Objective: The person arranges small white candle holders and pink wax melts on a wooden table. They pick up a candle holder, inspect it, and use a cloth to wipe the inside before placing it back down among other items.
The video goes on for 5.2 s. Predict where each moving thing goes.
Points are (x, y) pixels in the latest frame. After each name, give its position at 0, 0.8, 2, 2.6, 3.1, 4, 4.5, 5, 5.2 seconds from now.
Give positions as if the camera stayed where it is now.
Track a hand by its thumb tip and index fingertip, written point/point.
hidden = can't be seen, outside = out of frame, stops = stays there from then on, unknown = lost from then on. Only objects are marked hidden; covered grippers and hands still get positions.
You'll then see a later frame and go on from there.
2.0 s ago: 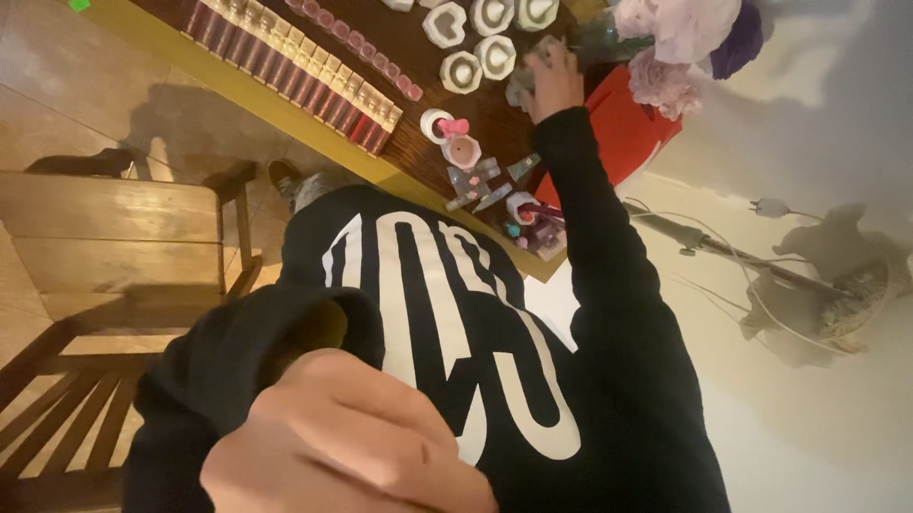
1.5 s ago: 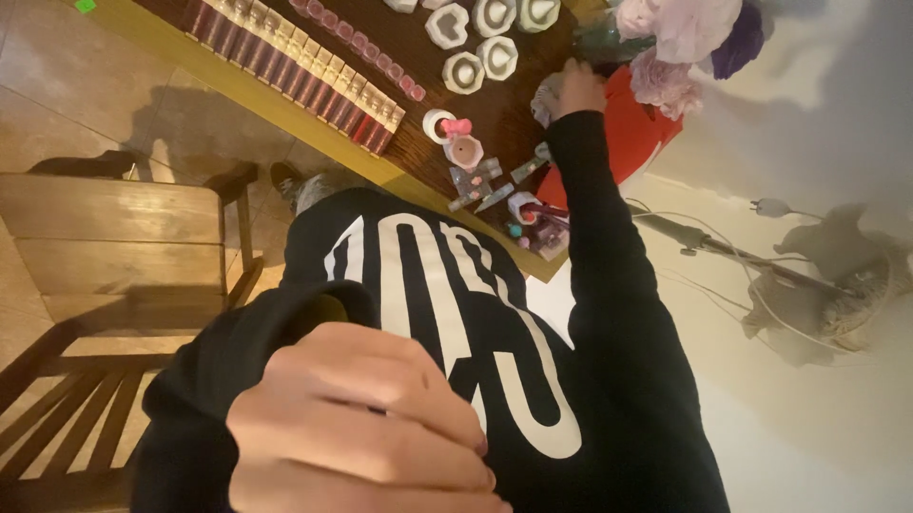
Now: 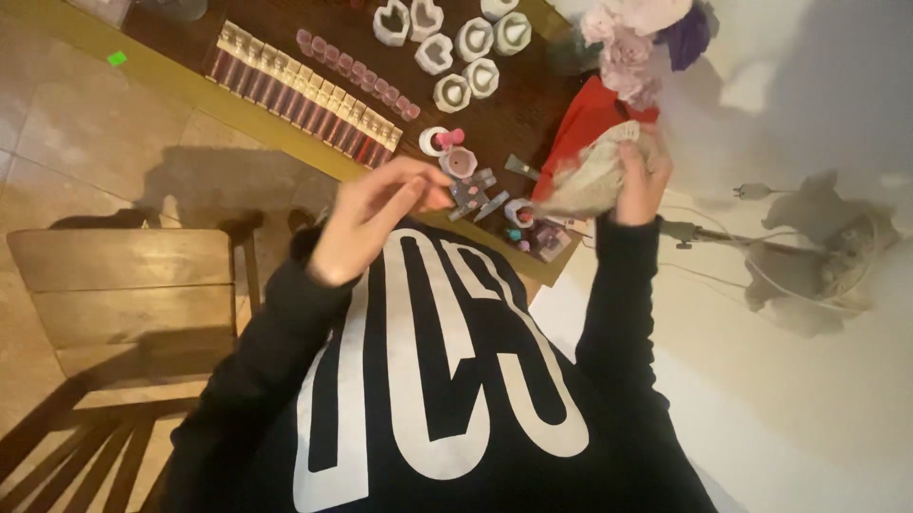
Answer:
crumpled grey cloth: (596, 174) (485, 227) (535, 71) (554, 91) (460, 188) (215, 293) (222, 270) stops
white octagonal candle holder: (512, 33) (512, 33) (512, 33) (512, 33) (512, 33) (512, 33) (512, 33) (574, 4) (576, 5)
left hand: (420, 190)/(442, 181) (461, 213)/(465, 211) (502, 203)/(514, 176) (499, 205)/(510, 180) (452, 214)/(443, 176) (236, 280)/(240, 270) (289, 151)/(311, 152) (328, 153)/(349, 154) (330, 153)/(348, 155)
right hand: (620, 153)/(626, 134) (469, 259)/(494, 206) (553, 83)/(539, 61) (567, 98)/(569, 79) (475, 222)/(454, 191) (503, 215)/(496, 210) (618, 102)/(618, 103) (554, 34)/outside (555, 25)/outside

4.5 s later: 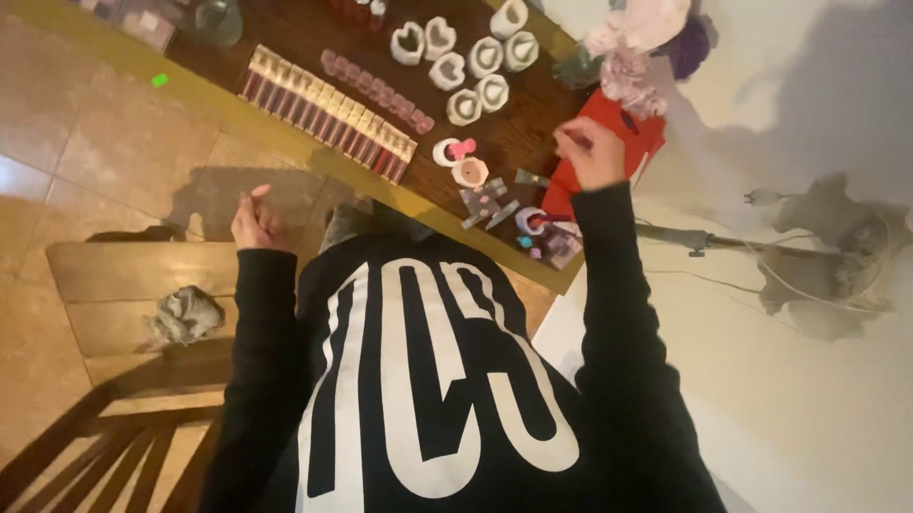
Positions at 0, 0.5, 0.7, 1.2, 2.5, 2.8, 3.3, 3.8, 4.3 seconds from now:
white octagonal candle holder: (521, 50) (512, 35) (514, 36) (528, 96) (534, 101) (531, 96) (529, 102) (527, 107) (523, 113)
left hand: (243, 191)/(266, 190) (285, 190)/(307, 189) (288, 189)/(307, 189) (297, 185)/(316, 184) stops
right hand: (562, 131)/(563, 131) (503, 62)/(526, 11) (503, 53)/(523, 21) (520, 111)/(541, 86) (522, 119)/(547, 76) (522, 127)/(539, 76) (522, 121)/(541, 84) (521, 123)/(535, 94) (513, 117)/(542, 91)

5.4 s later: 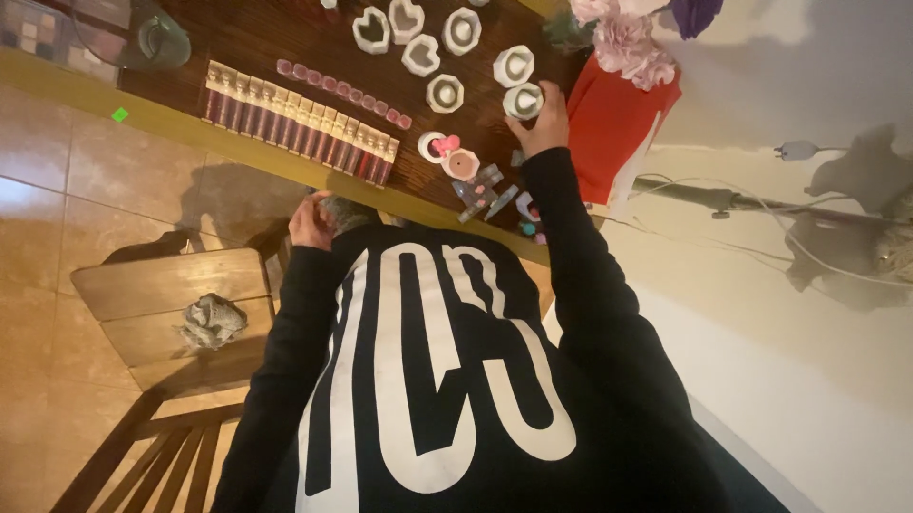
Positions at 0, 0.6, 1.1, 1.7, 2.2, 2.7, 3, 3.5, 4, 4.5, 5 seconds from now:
white octagonal candle holder: (461, 30) (461, 30) (461, 30) (461, 30) (461, 30) (461, 30) (462, 32) (480, 65) (484, 68) (481, 74) (483, 80)
right hand: (506, 120)/(540, 81) (506, 117)/(536, 88) (508, 119)/(527, 81) (510, 116)/(537, 66) (531, 89)/(529, 69) (500, 52)/(498, 29) (472, 53)/(462, 9) (484, 77)/(492, 42) (496, 80)/(486, 47) (494, 87)/(486, 53) (496, 94)/(494, 65)

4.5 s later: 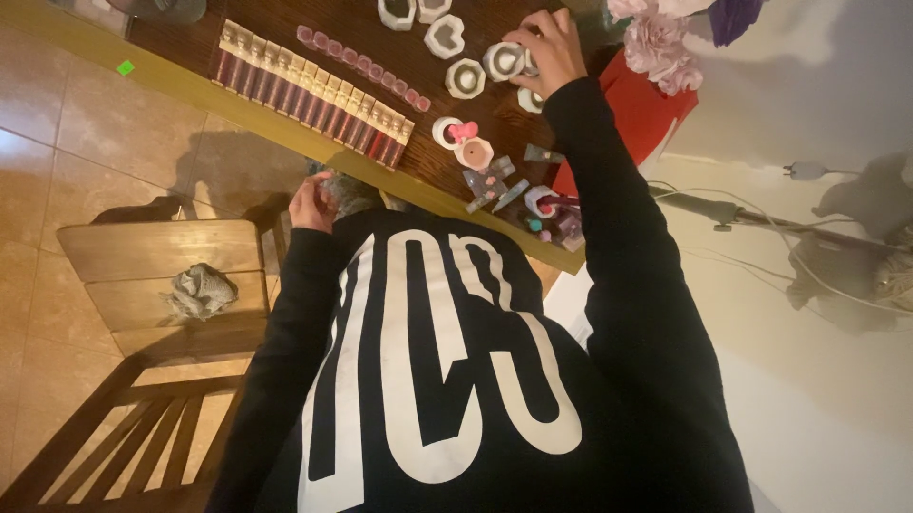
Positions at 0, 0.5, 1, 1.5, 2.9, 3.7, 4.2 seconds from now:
right hand: (514, 76)/(510, 40) (515, 84)/(517, 53) (519, 87)/(518, 57) (516, 93)/(511, 59) (521, 76)/(522, 34) (546, 60)/(539, 19) (547, 63)/(542, 23)

